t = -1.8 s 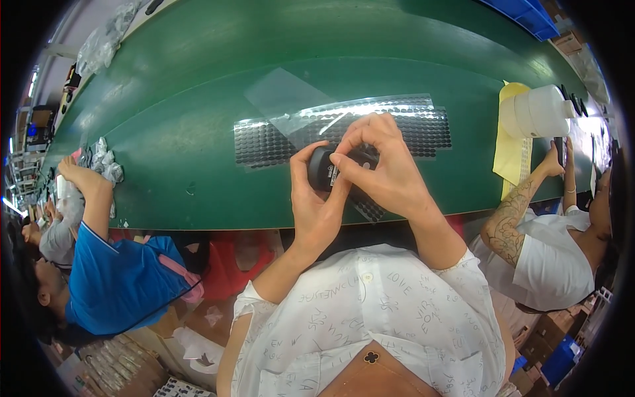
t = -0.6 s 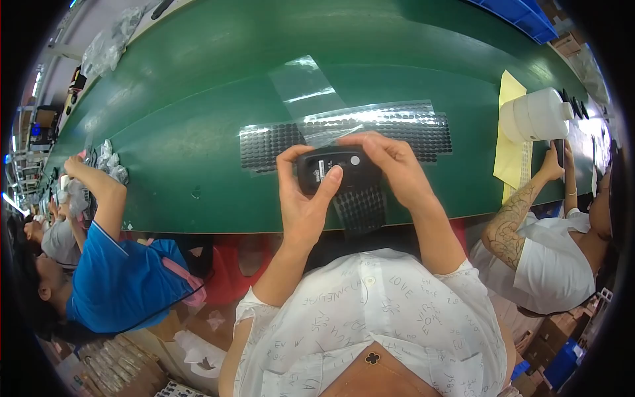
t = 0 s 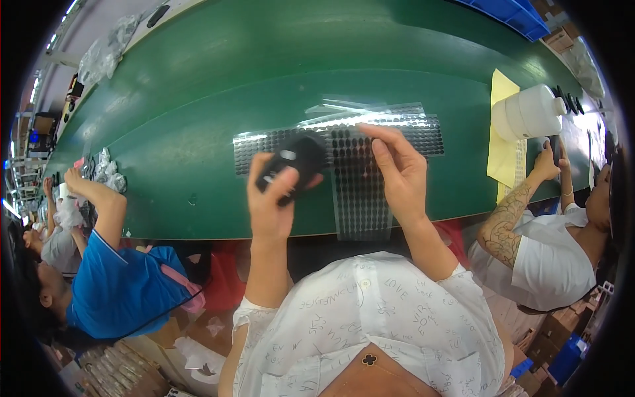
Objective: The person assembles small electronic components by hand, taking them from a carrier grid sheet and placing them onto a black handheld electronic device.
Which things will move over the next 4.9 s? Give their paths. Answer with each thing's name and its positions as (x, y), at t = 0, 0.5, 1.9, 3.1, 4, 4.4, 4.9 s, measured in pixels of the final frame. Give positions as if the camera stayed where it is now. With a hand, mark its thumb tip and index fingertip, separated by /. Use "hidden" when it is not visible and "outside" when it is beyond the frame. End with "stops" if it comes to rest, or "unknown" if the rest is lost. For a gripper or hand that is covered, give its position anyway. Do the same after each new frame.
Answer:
black computer mouse: (292, 169) (300, 191) (326, 191) (329, 201) (328, 189) stops
clear sheet of black adhesive pads: (359, 179) (353, 176) (359, 200) (357, 200) (359, 203) stops
left hand: (296, 175)/(285, 150) (311, 193)/(308, 163) (346, 203)/(337, 175) (348, 215)/(339, 178) (338, 182)/(324, 153) (340, 187)/(326, 155) (342, 188)/(328, 156)
right hand: (367, 148)/(359, 130) (365, 148)/(362, 127) (353, 164)/(352, 159) (350, 168)/(353, 165) (339, 166)/(345, 163) stops

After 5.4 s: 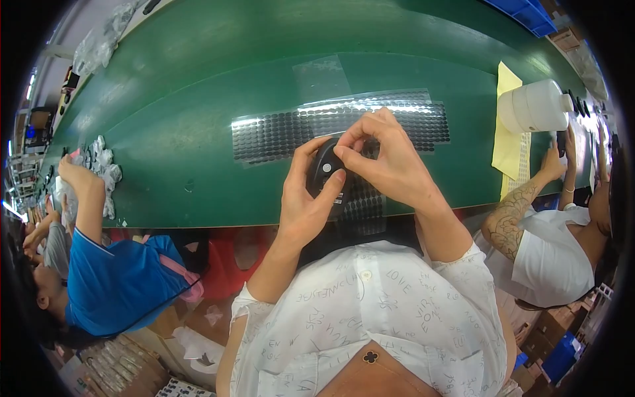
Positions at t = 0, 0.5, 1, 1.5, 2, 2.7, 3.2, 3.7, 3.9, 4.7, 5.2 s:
black computer mouse: (330, 176) (331, 175) (331, 178) (329, 181) (342, 190) (340, 191) (335, 187) (316, 157) (322, 159) (330, 158) (329, 160)
clear sheet of black adhesive pads: (360, 193) (361, 192) (362, 194) (362, 194) (362, 192) (350, 197) (348, 195) (357, 126) (357, 129) (366, 140) (368, 143)
right hand: (342, 152)/(346, 148) (342, 153)/(347, 148) (343, 141)/(346, 131) (336, 147)/(339, 145) (352, 155)/(351, 149) (357, 160)/(362, 153) (352, 155)/(358, 149) (348, 161)/(353, 156) (350, 142)/(352, 138) (330, 153)/(336, 150) (328, 156)/(333, 152)

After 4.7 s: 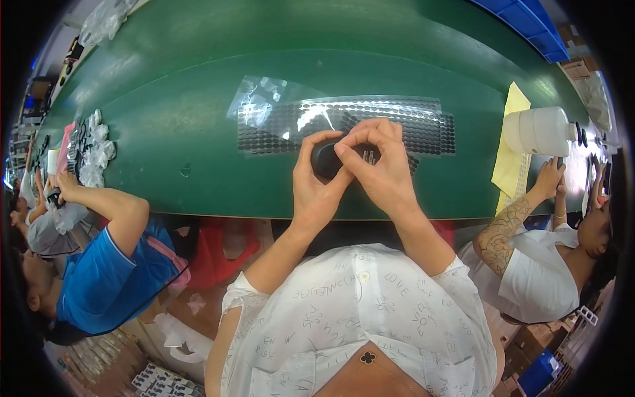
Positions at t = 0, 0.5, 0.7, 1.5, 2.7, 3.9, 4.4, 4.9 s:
black computer mouse: (342, 160) (341, 162) (341, 162) (344, 162) (378, 20) (385, 20) stops
black computer mouse: hidden hidden hidden (138, 130) (138, 130) (266, 170) (321, 207) (350, 226)
clear sheet of black adhesive pads: (377, 144) (378, 147) (378, 147) (378, 147) (367, 78) (338, 162) (334, 184) (352, 206)
left hand: (357, 162)/(337, 136) (355, 163)/(335, 139) (354, 163)/(334, 139) (355, 162)/(333, 138) (355, 17)/(334, 27) (264, 161)/(279, 148) (337, 204)/(330, 172) (358, 228)/(355, 196)
right hand: (339, 153)/(344, 150) (336, 156)/(341, 152) (334, 156)/(341, 153) (340, 150)/(346, 142) (377, 100)/(376, 90) (364, 175)/(364, 153) (395, 170)/(405, 150) (345, 186)/(338, 175)

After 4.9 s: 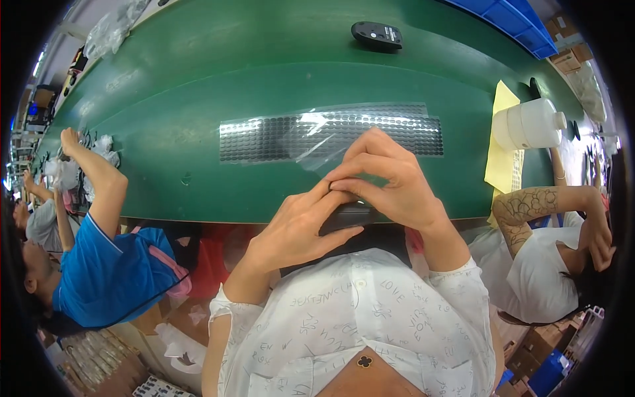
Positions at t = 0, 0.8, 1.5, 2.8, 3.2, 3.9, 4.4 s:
black computer mouse: (347, 215) (351, 211) (342, 183) (338, 181) (334, 181) (327, 177) (335, 191)
clear sheet of black adhesive pads: (349, 202) (349, 194) (350, 217) (349, 208) (350, 208) (353, 201) (354, 189)
left hand: (356, 228)/(352, 196) (357, 224)/(358, 190) (351, 179)/(342, 159) (347, 179)/(337, 155) (341, 179)/(331, 154) (333, 175)/(324, 149) (336, 215)/(336, 173)
right hand: (343, 186)/(336, 175) (346, 176)/(347, 168) (349, 166)/(355, 159) (338, 168)/(345, 160) (335, 159)/(342, 151) (352, 149)/(349, 135) (357, 160)/(355, 147)

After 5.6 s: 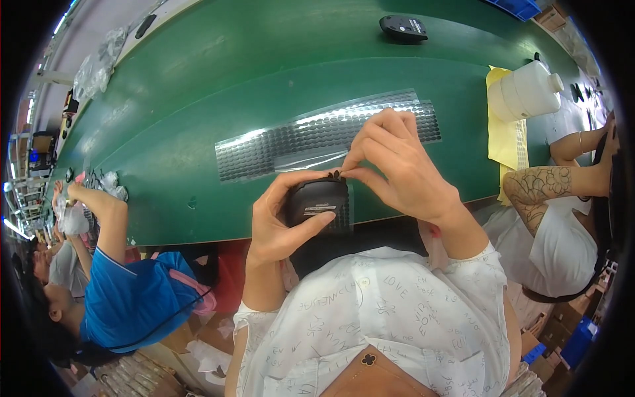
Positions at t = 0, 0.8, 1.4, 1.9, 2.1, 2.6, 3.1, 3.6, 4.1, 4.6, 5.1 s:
black computer mouse: (316, 202) (330, 166) (332, 168) (331, 168) (331, 168) (331, 168) (328, 167) (332, 183) (340, 197) (323, 200) (324, 200)
clear sheet of black adhesive pads: (340, 200) (348, 197) (349, 199) (348, 198) (348, 198) (351, 197) (350, 195) (350, 202) (363, 182) (335, 184) (333, 190)
left hand: (333, 215)/(320, 171) (329, 165)/(318, 148) (335, 168)/(320, 148) (336, 170)/(320, 148) (335, 170)/(318, 148) (333, 171)/(319, 151) (333, 171)/(318, 151) (352, 195)/(333, 155) (354, 218)/(339, 172) (337, 221)/(320, 176) (336, 214)/(325, 178)
right hand: (355, 173)/(356, 166) (327, 161)/(332, 154) (325, 161)/(332, 154) (324, 162)/(332, 154) (323, 162)/(330, 154) (324, 158)/(325, 147) (324, 151)/(323, 147) (340, 144)/(329, 143) (372, 135)/(347, 131) (355, 161)/(351, 145) (358, 175)/(357, 165)

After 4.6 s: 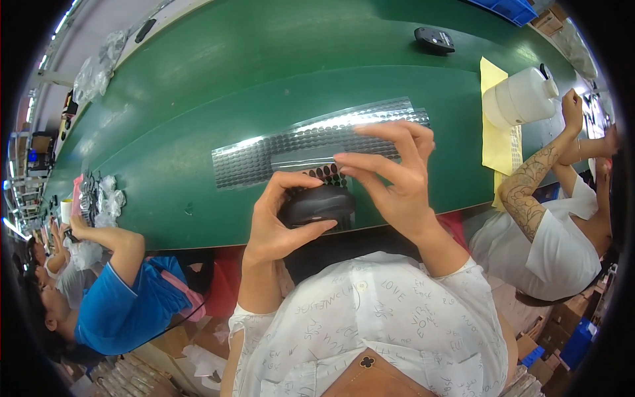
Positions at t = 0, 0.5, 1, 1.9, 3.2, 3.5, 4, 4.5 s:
black computer mouse: (317, 206) (318, 206) (316, 189) (318, 187) (318, 183) (311, 176) (309, 178) (319, 182)
clear sheet of black adhesive pads: (329, 191) (328, 197) (327, 226) (328, 226) (330, 226) (331, 218) (330, 214) (317, 212)
left hand: (332, 226)/(314, 183) (330, 219)/(319, 185) (332, 188)/(317, 155) (333, 187)/(318, 154) (330, 182)/(317, 151) (322, 176)/(306, 147) (287, 163)/(297, 149) (284, 169)/(299, 155)
right hand: (349, 168)/(345, 152) (352, 181)/(351, 172) (334, 165)/(338, 157) (325, 165)/(332, 160) (315, 154)/(319, 145) (314, 161)/(319, 136) (305, 219)/(309, 133) (326, 207)/(305, 133)

